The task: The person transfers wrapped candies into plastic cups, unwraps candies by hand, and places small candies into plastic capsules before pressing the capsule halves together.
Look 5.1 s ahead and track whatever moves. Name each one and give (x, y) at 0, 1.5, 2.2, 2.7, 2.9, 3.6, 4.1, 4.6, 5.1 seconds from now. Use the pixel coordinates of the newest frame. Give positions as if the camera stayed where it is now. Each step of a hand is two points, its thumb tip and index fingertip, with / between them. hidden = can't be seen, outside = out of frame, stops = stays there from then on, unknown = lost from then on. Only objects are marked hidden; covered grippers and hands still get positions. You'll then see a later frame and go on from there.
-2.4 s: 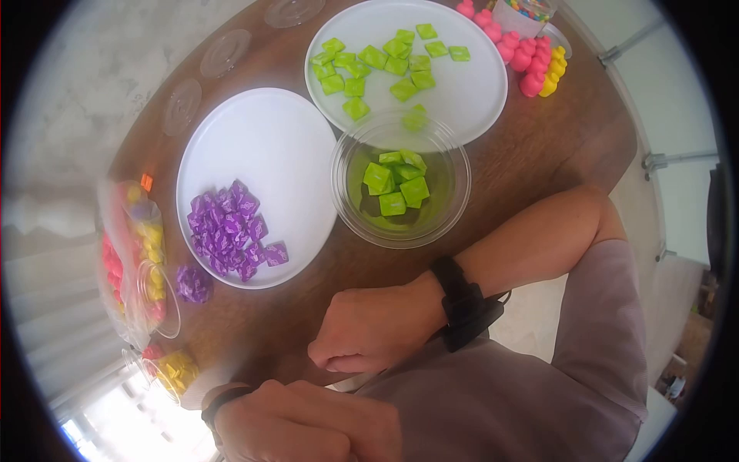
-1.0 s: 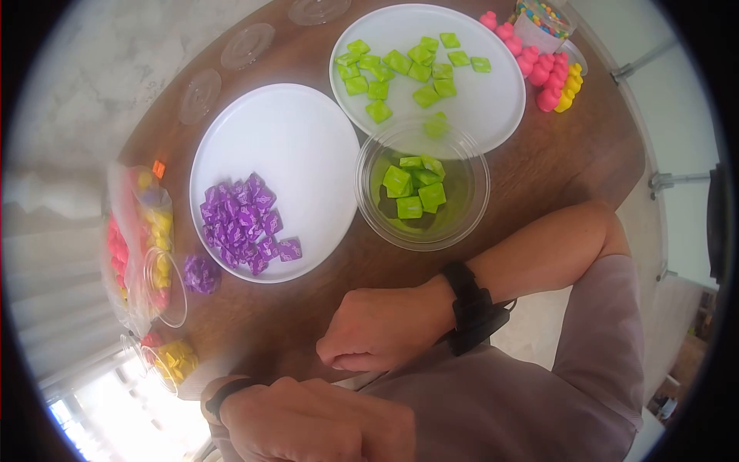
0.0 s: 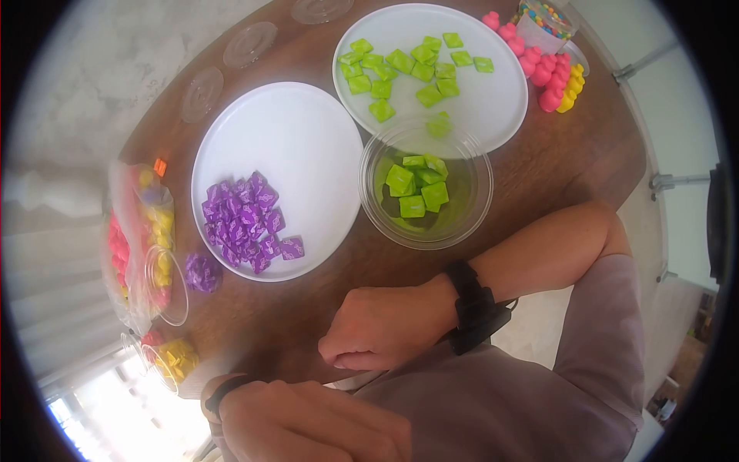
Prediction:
left hand: outside outside outside (228, 177)/(225, 212) (223, 176)/(220, 212) (303, 342)/(359, 299) (467, 326)/(469, 316) (436, 311)/(441, 304) (435, 316)/(442, 307)
right hand: (344, 363)/(347, 359) (344, 362)/(347, 358) (343, 362)/(348, 358) (346, 364)/(343, 360) (342, 363)/(337, 359) (486, 339)/(480, 326) (488, 336)/(489, 323) (498, 351)/(496, 340) (547, 313)/(527, 331)

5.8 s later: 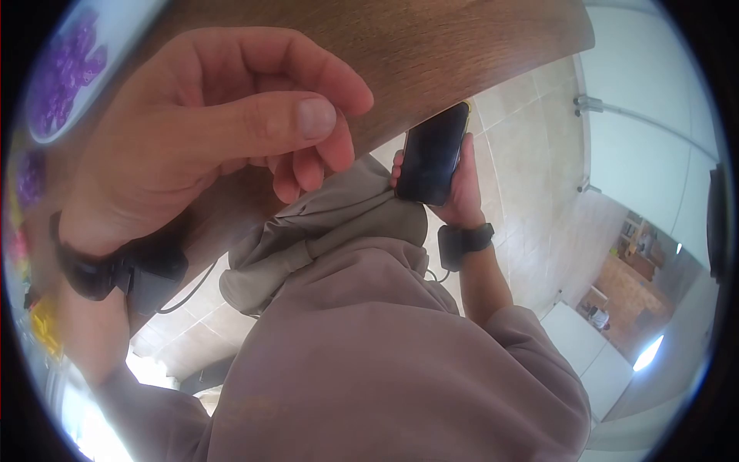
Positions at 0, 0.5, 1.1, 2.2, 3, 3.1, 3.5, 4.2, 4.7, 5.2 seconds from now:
smartphone: (433, 155) (428, 148) (416, 149) (419, 150) (413, 150) (414, 150) (411, 142) (420, 140) (410, 143) (417, 149)
right hand: (472, 134)/(408, 131) (450, 136)/(411, 128) (425, 145)/(403, 136) (403, 170)/(406, 136) (420, 162)/(410, 123) (420, 164)/(409, 123) (404, 183)/(408, 117) (407, 166)/(414, 117) (414, 182)/(412, 118) (438, 142)/(415, 128)

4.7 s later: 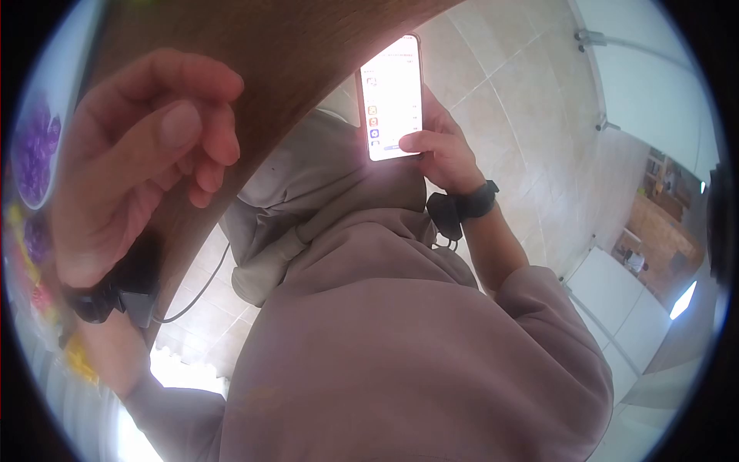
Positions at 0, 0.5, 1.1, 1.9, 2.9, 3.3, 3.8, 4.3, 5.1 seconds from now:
smartphone: (391, 99) (402, 104) (399, 112) (392, 96) (396, 96) (390, 95) (391, 96) (385, 106) (391, 105)
right hand: (403, 140)/(390, 73) (423, 92)/(395, 83) (416, 103)/(388, 93) (404, 133)/(388, 72) (403, 135)/(383, 72) (394, 148)/(389, 65) (397, 135)/(382, 71) (404, 97)/(377, 80) (410, 110)/(374, 81)

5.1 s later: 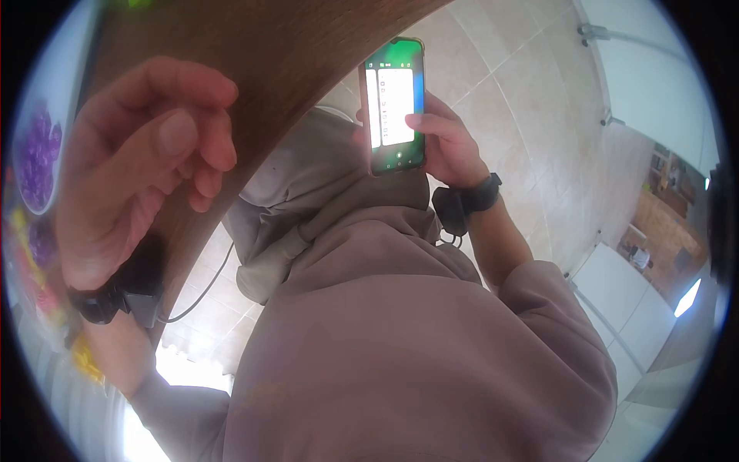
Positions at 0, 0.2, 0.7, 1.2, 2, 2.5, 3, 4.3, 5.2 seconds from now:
smartphone: (394, 106) (389, 109) (393, 109) (396, 101) (412, 100) (415, 105) hidden (405, 110) (394, 111)
left hand: (182, 109)/(212, 96) (182, 111)/(213, 95) (186, 109)/(218, 97) (192, 104)/(226, 90) (187, 108)/(221, 94) (201, 117)/(232, 100) unknown
right hand: (413, 111)/(376, 81) (404, 118)/(374, 85) (410, 119)/(376, 80) (432, 79)/(371, 78) (447, 82)/(388, 83) (451, 85)/(390, 86) unknown

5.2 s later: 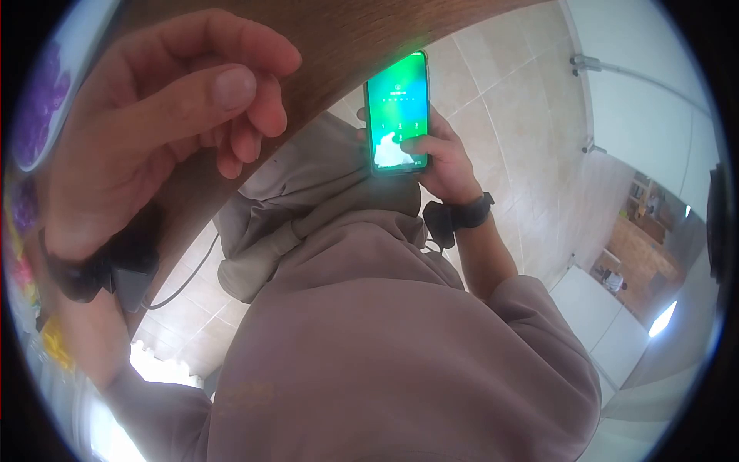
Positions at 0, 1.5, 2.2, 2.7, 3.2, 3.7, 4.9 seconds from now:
smartphone: (398, 113) (401, 113) (403, 103) (397, 104) (399, 110) (416, 112) (411, 203)
right hand: (405, 143)/(385, 92) (401, 126)/(391, 92) (411, 144)/(394, 85) (395, 162)/(391, 86) (411, 138)/(385, 88) (454, 98)/(398, 88) (410, 220)/(374, 176)

